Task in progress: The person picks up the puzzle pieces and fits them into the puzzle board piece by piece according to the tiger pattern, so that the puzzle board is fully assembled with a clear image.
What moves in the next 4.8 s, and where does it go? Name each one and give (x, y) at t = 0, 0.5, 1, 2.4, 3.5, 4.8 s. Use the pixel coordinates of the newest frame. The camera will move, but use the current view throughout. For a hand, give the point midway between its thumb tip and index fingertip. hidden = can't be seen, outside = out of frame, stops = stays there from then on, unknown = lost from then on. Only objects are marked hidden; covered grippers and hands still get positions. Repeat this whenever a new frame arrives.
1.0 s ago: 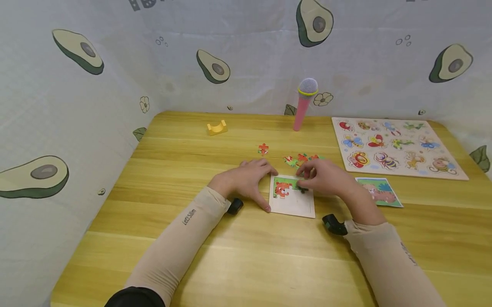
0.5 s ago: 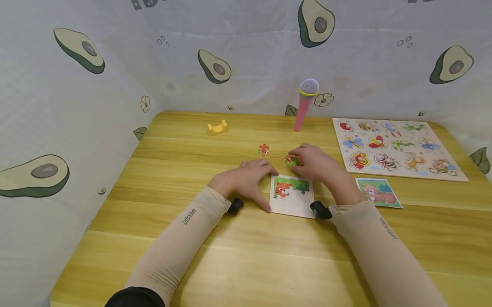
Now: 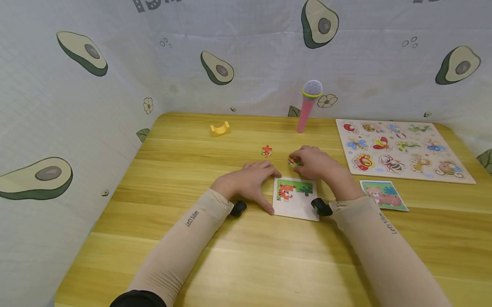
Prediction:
green corner jigsaw piece: (294, 162) (295, 163) (298, 170) (283, 196) (282, 204) (282, 204)
right hand: (301, 164) (304, 164) (307, 173) (294, 200) (294, 206) (294, 208)

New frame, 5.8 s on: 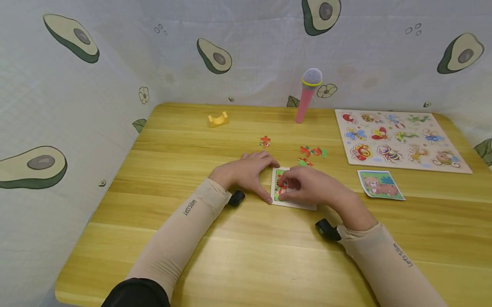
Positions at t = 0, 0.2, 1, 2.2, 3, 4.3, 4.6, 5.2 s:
orange tiger-face jigsaw piece: (265, 141) (265, 141) (265, 141) (265, 141) (265, 141) (265, 141) (267, 144) (261, 150)
left hand: (287, 185) (286, 184) (286, 184) (286, 185) (287, 185) (272, 138) (275, 142) (270, 153)
right hand: (290, 194) (290, 194) (290, 196) (309, 189) (312, 192) unknown

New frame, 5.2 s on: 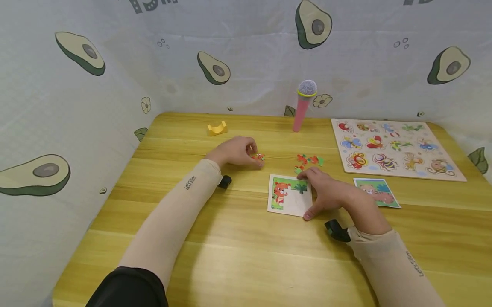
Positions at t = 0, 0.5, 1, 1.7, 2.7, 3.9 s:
orange tiger-face jigsaw piece: (258, 157) (257, 159) (256, 159) (269, 166) (288, 193) (288, 194)
left hand: (267, 160) (268, 161) (266, 162) (282, 170) (302, 196) (299, 195)

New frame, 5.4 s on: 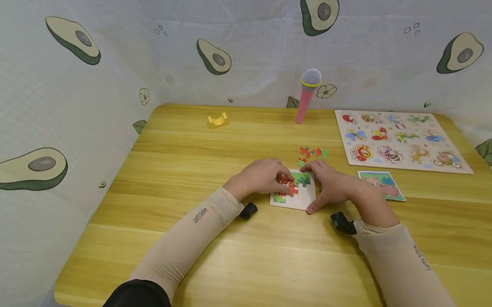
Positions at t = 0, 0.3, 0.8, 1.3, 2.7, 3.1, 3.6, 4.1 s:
left hand: (303, 189) (303, 188) (300, 187) (288, 185) stops
right hand: (311, 190) (311, 190) (311, 190) (311, 190) (321, 166) stops

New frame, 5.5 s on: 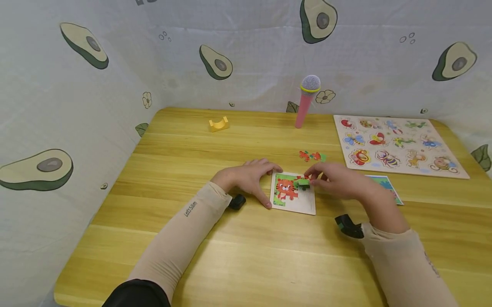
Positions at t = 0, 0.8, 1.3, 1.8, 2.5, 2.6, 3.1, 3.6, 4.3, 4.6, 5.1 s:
green and orange tiger-paw jigsaw piece: (303, 182) (292, 199) stops
right hand: (317, 182) (304, 202) (299, 202) (299, 204) (301, 203) (302, 201) (302, 200) (300, 202) (301, 201) (310, 187) (322, 166)

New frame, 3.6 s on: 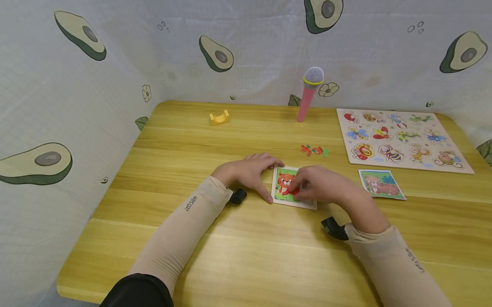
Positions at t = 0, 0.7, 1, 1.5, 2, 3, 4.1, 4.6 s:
orange tiger-body jigsaw piece: (306, 149) (306, 149) (306, 149) (306, 149) (306, 151) (307, 159) (308, 176) (307, 187)
right hand: (302, 197) (302, 197) (312, 183) (325, 161) (319, 161) (322, 161) (322, 177) (320, 190)

